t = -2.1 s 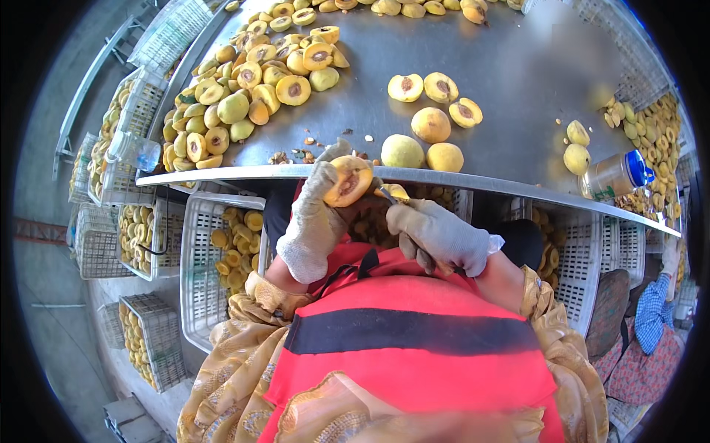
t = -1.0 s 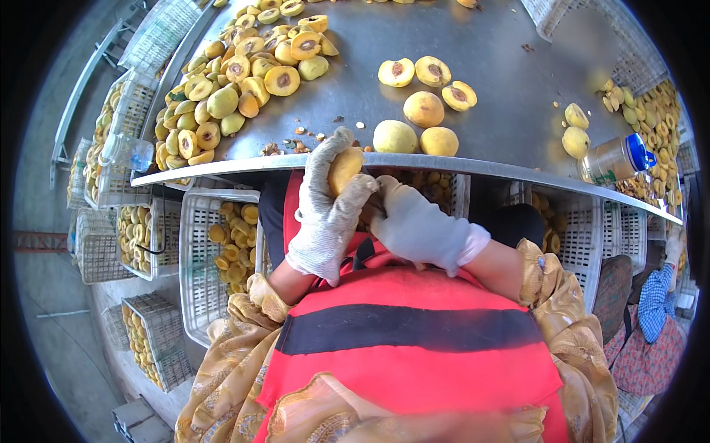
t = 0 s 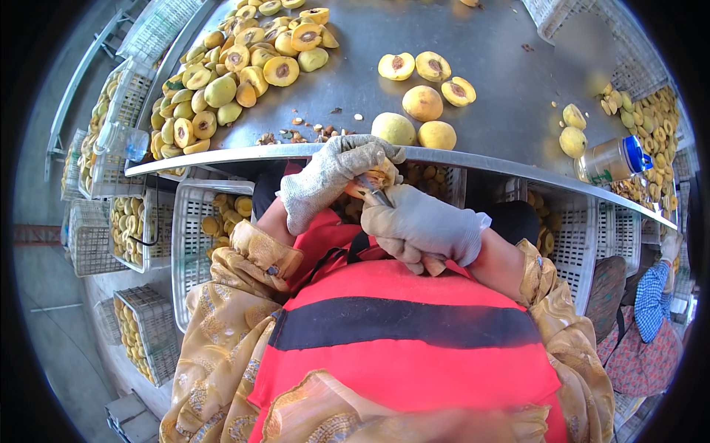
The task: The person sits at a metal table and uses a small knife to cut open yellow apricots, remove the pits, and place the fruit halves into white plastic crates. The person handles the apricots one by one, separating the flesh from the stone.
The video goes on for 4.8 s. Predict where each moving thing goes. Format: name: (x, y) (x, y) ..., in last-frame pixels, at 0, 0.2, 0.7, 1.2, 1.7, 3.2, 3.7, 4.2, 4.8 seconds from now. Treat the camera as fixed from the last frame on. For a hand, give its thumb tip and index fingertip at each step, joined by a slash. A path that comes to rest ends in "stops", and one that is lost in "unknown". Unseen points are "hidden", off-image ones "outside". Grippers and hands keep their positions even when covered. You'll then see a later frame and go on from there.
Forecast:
small curved pitting knife: (375, 196) (404, 188) (411, 196) (440, 160) (397, 151) (383, 164) (386, 170) (390, 170) (396, 171)
orange-yellow apricot half: (374, 177) (346, 158) hidden hidden hidden hidden hidden hidden hidden
pale greenish-yellow apricot half: (393, 128) (393, 128) (388, 125) (364, 103) (354, 135) (365, 127) (376, 125) (388, 139) (390, 147)
left hand: (378, 144)/(398, 154) (314, 124)/(355, 126) (398, 140)/(407, 124) (365, 97)/(362, 77) (340, 140)/(349, 98) (355, 122)/(360, 100) (375, 133)/(377, 104) (374, 121)/(381, 114) (381, 144)/(382, 122)
right hand: (366, 225)/(383, 234) (396, 222)/(412, 237) (413, 224)/(427, 234) (427, 186)/(438, 196) (387, 171)/(400, 178) (360, 193)/(368, 202) (369, 198)/(373, 197) (369, 176)/(366, 167) (381, 211)/(395, 222)

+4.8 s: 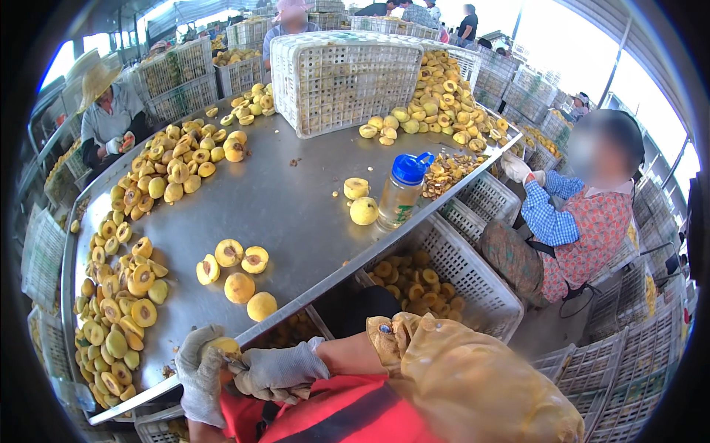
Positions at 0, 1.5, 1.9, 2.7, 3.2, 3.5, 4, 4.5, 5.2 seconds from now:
small curved pitting knife: (235, 362) (266, 354) (297, 329) (241, 329) (231, 349) (243, 367) (261, 348) (277, 330) (297, 331)
pale greenish-yellow apricot half: (224, 348) outside hidden hidden hidden hidden hidden hidden hidden
yellow apricot half: (262, 307) (262, 307) (243, 315) (198, 333) (200, 345) (215, 348) (247, 340) outside hidden
left hand: (217, 351)/(213, 330) outside (266, 309)/(271, 290) (166, 340)/(181, 311) (198, 354)/(183, 328) (220, 345)/(205, 326) (224, 335)/(233, 320) outside (244, 300)/(233, 272)
right hand: (246, 391)/(258, 392) (278, 369)/(285, 371) (304, 350)/(314, 350) (246, 353)/(256, 354) (232, 370)/(244, 373) (229, 372)/(234, 368) (249, 385)/(263, 383) (284, 338)/(295, 339) (302, 352)/(312, 352)

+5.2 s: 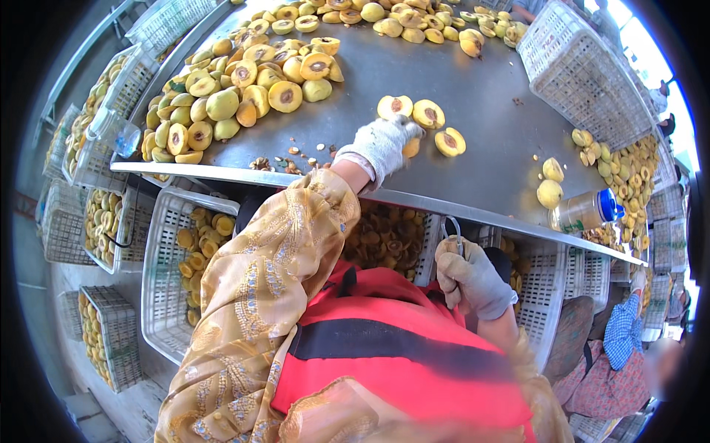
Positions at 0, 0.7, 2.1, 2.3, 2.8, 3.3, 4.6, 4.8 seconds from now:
small curved pitting knife: (456, 235) (441, 177) (381, 218) (392, 220) (396, 241) (415, 243) (367, 224) (366, 222)
orange-blushed apricot half: (408, 145) (410, 170) (383, 197) (390, 189) (197, 243) hidden hidden hidden
pale yellow apricot half: (394, 106) (394, 106) (394, 106) (394, 106) (394, 106) (397, 108) (347, 210) (347, 208)
left hand: (407, 163)/(417, 132) (400, 183)/(408, 135) (379, 173)/(387, 163) (372, 157)/(385, 143) (203, 208)/(195, 200) (395, 129)/(403, 99) (326, 195)/(346, 183) (326, 197)/(353, 185)
right hand: (444, 256)/(446, 263) (420, 188)/(418, 201) (374, 251)/(381, 259) (384, 247)/(388, 257) (396, 257)/(400, 252) (411, 262)/(411, 252) (356, 240)/(356, 249) (354, 240)/(352, 250)

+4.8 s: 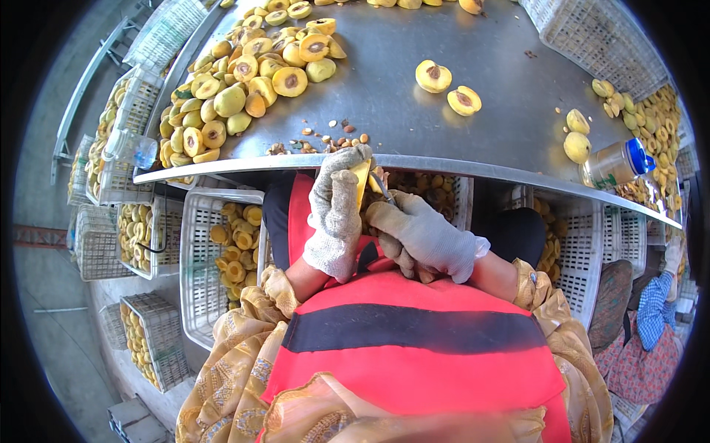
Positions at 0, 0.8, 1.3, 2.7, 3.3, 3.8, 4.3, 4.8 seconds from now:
small curved pitting knife: (384, 193) (379, 213) (398, 221) (442, 154) (419, 188) (386, 205) (406, 196) (427, 211)
pale yellow apricot half: (361, 181) (373, 188) (273, 201) hidden hidden hidden hidden hidden
round yellow apricot half: (433, 76) (433, 76) (433, 76) (398, 162) (392, 162) (402, 179) (420, 170) (431, 192)
left hand: (336, 171)/(365, 156) (384, 181)/(391, 180) (262, 168)/(278, 172) (370, 142)/(391, 129) (396, 166)/(390, 131) (379, 169)/(390, 156) (405, 155)/(408, 143) (434, 182)/(445, 180)
right hand: (372, 212)/(374, 223) (368, 238)/(380, 251) (407, 236)/(418, 227) (424, 180)/(435, 183) (406, 208)/(409, 208) (387, 234)/(387, 243) (394, 233)/(404, 243) (423, 244)/(443, 256)

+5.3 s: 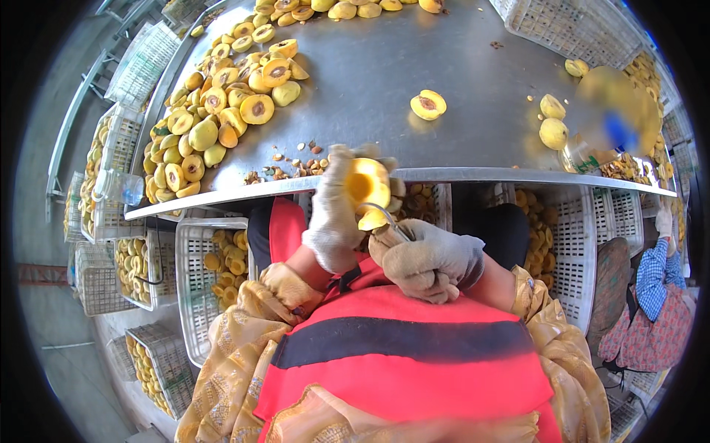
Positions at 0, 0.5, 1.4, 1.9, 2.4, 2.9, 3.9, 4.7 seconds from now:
small curved pitting knife: (393, 225) (420, 214) (408, 162) (373, 206) (367, 207) (349, 229) (340, 225) (420, 119)
small yellow apricot half: (428, 105) (428, 105) (360, 179) (344, 196) (340, 188) (348, 199) (303, 165) hidden
left hand: (335, 147)/(377, 156) (372, 119)/(359, 79) (360, 180)/(365, 158) (311, 180)/(336, 157) (331, 195)/(341, 173) (338, 172)/(354, 173) (280, 143)/(305, 132) (203, 285)/(202, 284)
right hand: (391, 260)/(409, 262) (416, 246)/(427, 250) (379, 189)/(394, 189) (364, 227)/(379, 213) (353, 237)/(361, 236) (346, 256)/(355, 259) (347, 259)/(345, 249) (424, 132)/(431, 119)

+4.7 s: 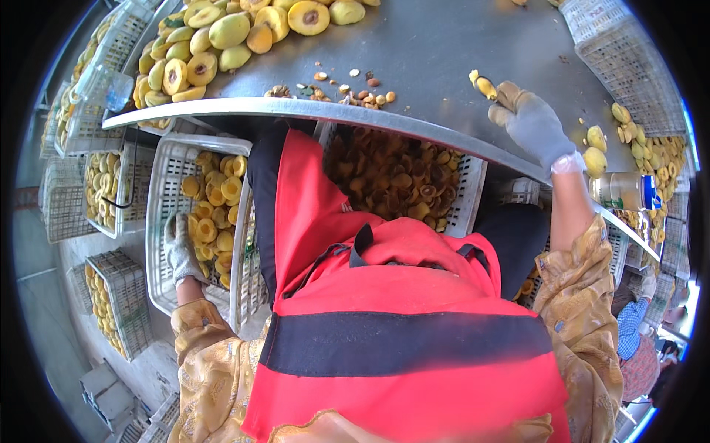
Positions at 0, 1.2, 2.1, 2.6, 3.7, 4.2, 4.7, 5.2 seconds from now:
small curved pitting knife: (493, 95) (441, 167) (510, 92) (505, 91) (415, 86) (419, 83) (435, 82) (451, 82)
heap of apricot halves: (222, 39) (222, 39) (222, 39) (222, 39) (222, 39) (222, 39) (258, 17) (277, 19)
left hand: (180, 215)/(179, 213) (217, 270)/(215, 275) (249, 278)/(244, 273) (263, 232)/(264, 227) (261, 16)/(263, 10) (262, 31)/(262, 28) (214, 47)/(215, 46) (293, 64)/(293, 44)
right hand: (494, 109)/(502, 99) (434, 185)/(438, 175) (490, 99)/(491, 93) (484, 102)/(485, 97) (413, 108)/(425, 103) (413, 105)/(425, 101) (398, 109)/(403, 102) (440, 95)/(448, 96)

